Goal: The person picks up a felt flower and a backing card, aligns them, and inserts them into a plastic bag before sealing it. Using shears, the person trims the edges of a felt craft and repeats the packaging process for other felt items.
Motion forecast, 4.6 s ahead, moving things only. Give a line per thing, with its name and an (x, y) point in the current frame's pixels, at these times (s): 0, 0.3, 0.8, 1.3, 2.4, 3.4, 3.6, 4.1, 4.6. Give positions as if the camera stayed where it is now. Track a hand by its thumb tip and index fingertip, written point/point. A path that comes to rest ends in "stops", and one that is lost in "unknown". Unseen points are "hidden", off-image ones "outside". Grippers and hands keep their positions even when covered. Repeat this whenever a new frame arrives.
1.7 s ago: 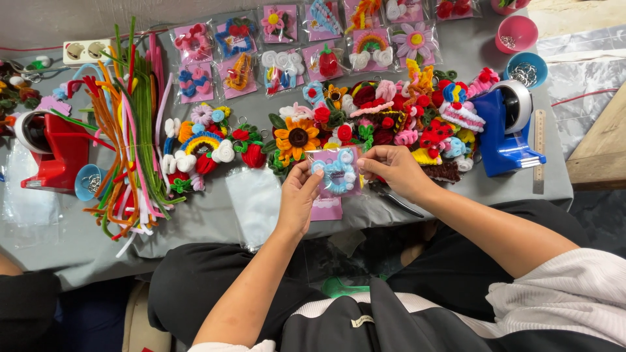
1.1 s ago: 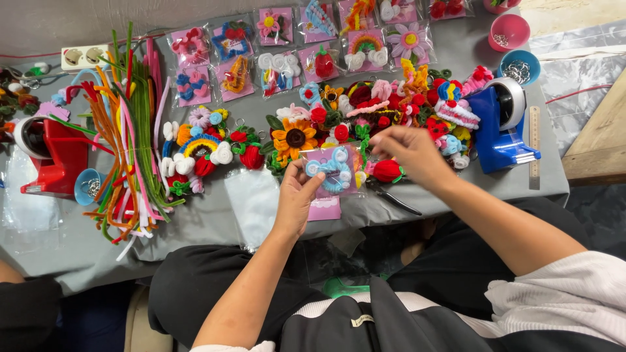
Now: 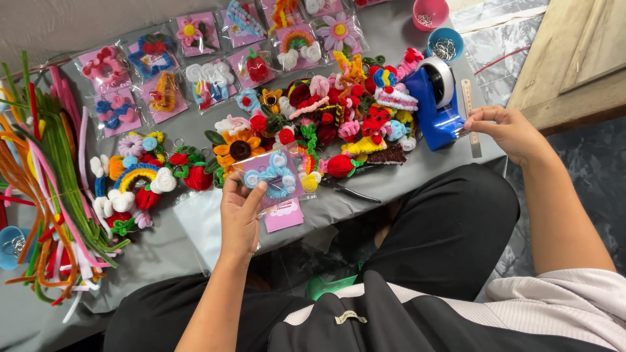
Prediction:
bagged light blue craft on pink card: (271, 177) (271, 176) (272, 176) (273, 176) (268, 173) (300, 184) (301, 186) (303, 191) (303, 192)
left hand: (262, 185)/(246, 179) (262, 185)/(247, 179) (263, 184)/(247, 179) (264, 185)/(249, 178) (261, 187)/(249, 177) (306, 205)/(308, 203) (306, 204)/(310, 204) (307, 210)/(310, 208) (305, 213)/(309, 207)
right hand: (465, 126)/(467, 128) (460, 122)/(457, 129) (468, 133)/(467, 134) (466, 137)/(464, 137) (456, 103)/(447, 104) (311, 162)/(302, 180) (310, 167)/(303, 181) (307, 185)/(304, 179) (311, 166)/(308, 166)

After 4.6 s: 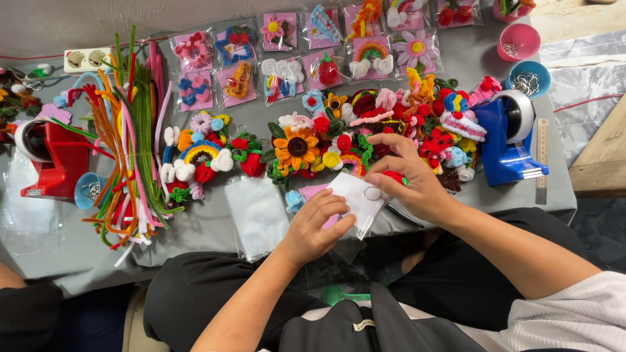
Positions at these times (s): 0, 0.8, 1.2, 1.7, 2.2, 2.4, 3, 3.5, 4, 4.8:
bagged light blue craft on pink card: (354, 202) (350, 193) (334, 183) (337, 189) (337, 189) (337, 189) (372, 146) (476, 27) (459, 44) (467, 50)
left hand: (351, 223)/(356, 218) (334, 207)/(331, 200) (327, 189)/(322, 180) (339, 191)/(335, 183) (341, 190)/(338, 183) (340, 190)/(337, 183) (311, 184)/(301, 160) (282, 173)/(279, 155) stops
right hand: (369, 179)/(365, 178) (387, 167)/(351, 177) (362, 172)/(355, 175) (345, 192)/(352, 185) (345, 193)/(352, 185) (344, 194)/(350, 185) (374, 161)/(382, 139) (479, 33)/(495, 19) (463, 50)/(484, 29) (414, 55)/(428, 36)

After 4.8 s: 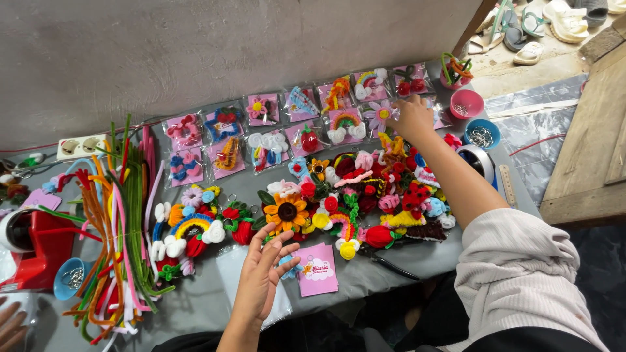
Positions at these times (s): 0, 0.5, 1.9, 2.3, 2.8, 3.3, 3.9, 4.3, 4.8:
pink backing card: (316, 270) (316, 270) (316, 270) (316, 270) (316, 270) (316, 270) (320, 268) (314, 231) (304, 208)
clear plastic bag: (233, 274) (233, 274) (233, 274) (233, 274) (233, 274) (233, 274) (247, 298) (220, 311) (271, 311)
left hand: (277, 241)/(275, 224) (268, 245)/(267, 224) (156, 285)/(155, 256) (176, 285)/(167, 265) (226, 279)/(216, 282) (235, 277)/(223, 280) (233, 275)/(232, 279) (231, 282)/(234, 263) (285, 267)/(288, 261)
right hand: (384, 121)/(394, 105) (342, 140)/(340, 121) (233, 171)/(224, 150) (242, 181)/(237, 162) (339, 249)/(337, 241) (333, 272)/(340, 244) (337, 254)/(346, 248) (342, 223)/(337, 221) (343, 199)/(346, 179)

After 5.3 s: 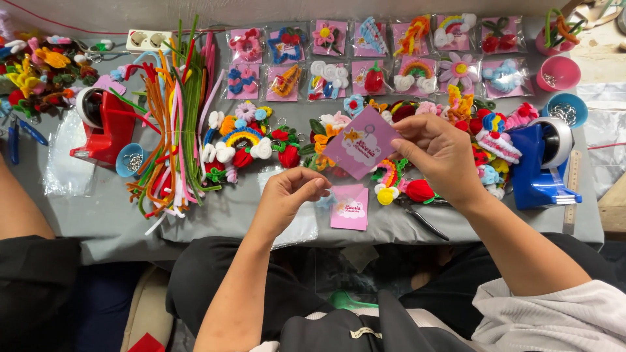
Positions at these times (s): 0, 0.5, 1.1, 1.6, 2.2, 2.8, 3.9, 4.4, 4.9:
pink backing card: (363, 143) (354, 188) (352, 190) (347, 207) (343, 220) (283, 185) (251, 181) (258, 182) (263, 181)
clear plastic bag: (337, 194) (344, 206) (346, 206) (346, 213) (349, 220) (282, 176) (249, 170) (258, 169) (263, 169)
pale pink wavy craft: (410, 127) (410, 127) (410, 127) (410, 127) (410, 127) (410, 127) (410, 127) (405, 133) (407, 149)
left hand: (326, 180)/(329, 179) (343, 184)/(346, 184) (349, 199)/(349, 193) (345, 203)/(348, 197) (346, 206)/(346, 208) (281, 173)/(280, 170) (245, 167)/(245, 163) (254, 167)/(252, 164) (258, 166)/(257, 163)
right hand: (392, 141)/(395, 124) (376, 165)/(367, 163) (377, 180)/(361, 167) (368, 190)/(352, 180) (370, 199)/(351, 192) (386, 154)/(373, 143) (448, 116)/(441, 108) (417, 141)/(413, 130) (427, 150)/(421, 148)

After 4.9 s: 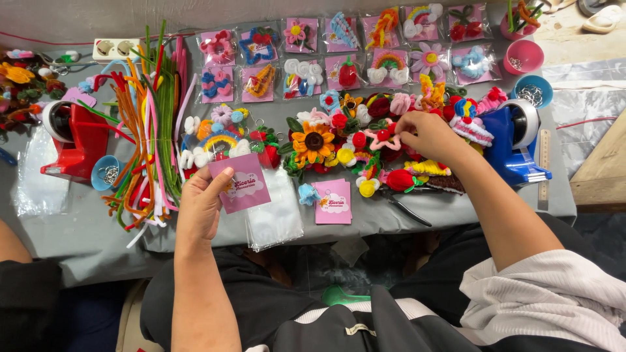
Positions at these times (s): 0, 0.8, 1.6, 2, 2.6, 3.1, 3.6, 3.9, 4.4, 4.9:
pink backing card: (240, 183) (243, 182) (259, 186) (277, 182) (311, 182) (329, 187) (320, 183) stops
clear plastic bag: (237, 170) (241, 170) (257, 174) (275, 169) (310, 165) (329, 167) (322, 163) stops
brown and yellow cake craft with red cherry: hidden (401, 130) (399, 122) (393, 113) (368, 148) (348, 176) (341, 170) stops
left hand: (235, 169)/(233, 166) (238, 169)/(237, 164) (254, 176)/(253, 169) (270, 172)/(273, 164) (303, 174)/(315, 159) (342, 186)/(338, 173) (333, 181)/(329, 169) (334, 182)/(331, 166) (326, 180)/(323, 168) (328, 181)/(325, 168)
right hand: (403, 139)/(397, 139) (396, 135)/(392, 130) (412, 136)/(405, 124) (411, 114)/(406, 107) (379, 143)/(376, 141) (358, 161)/(355, 168) (357, 185)/(346, 150) (357, 189)/(349, 154) stops

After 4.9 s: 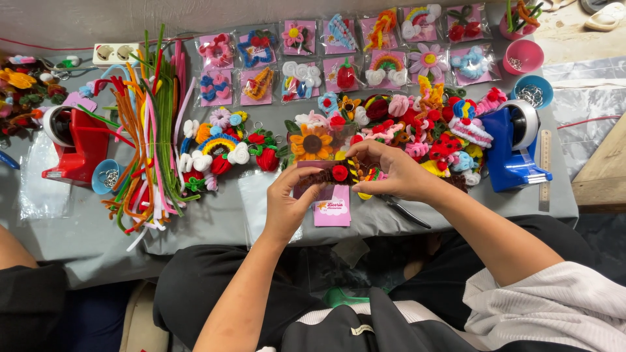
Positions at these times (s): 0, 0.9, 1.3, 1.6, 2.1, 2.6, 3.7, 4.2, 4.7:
pink backing card: (314, 183) (289, 198) (270, 216) (270, 209) stops
clear plastic bag: (318, 162) (294, 186) (269, 205) (271, 201) stops
brown and yellow cake craft with red cherry: (339, 174) (304, 174) (284, 193) (280, 183) (360, 187) (362, 194) (347, 188) stops
black shears: (404, 212) (404, 212) (399, 208) (418, 202) (415, 156) (400, 150) (415, 191) (416, 194) (415, 197)
left hand: (325, 183)/(321, 170) (287, 179)/(291, 186) (277, 195)/(274, 203) (275, 185)/(271, 187) (345, 193)/(353, 192) (361, 209)/(362, 191) (337, 201)/(343, 180) stops
right hand: (354, 190)/(348, 156) (411, 220)/(420, 200) (409, 224)/(417, 201) (419, 216)/(421, 192) (389, 186)/(386, 170) (377, 190)/(377, 171) (406, 215)/(395, 240) stops

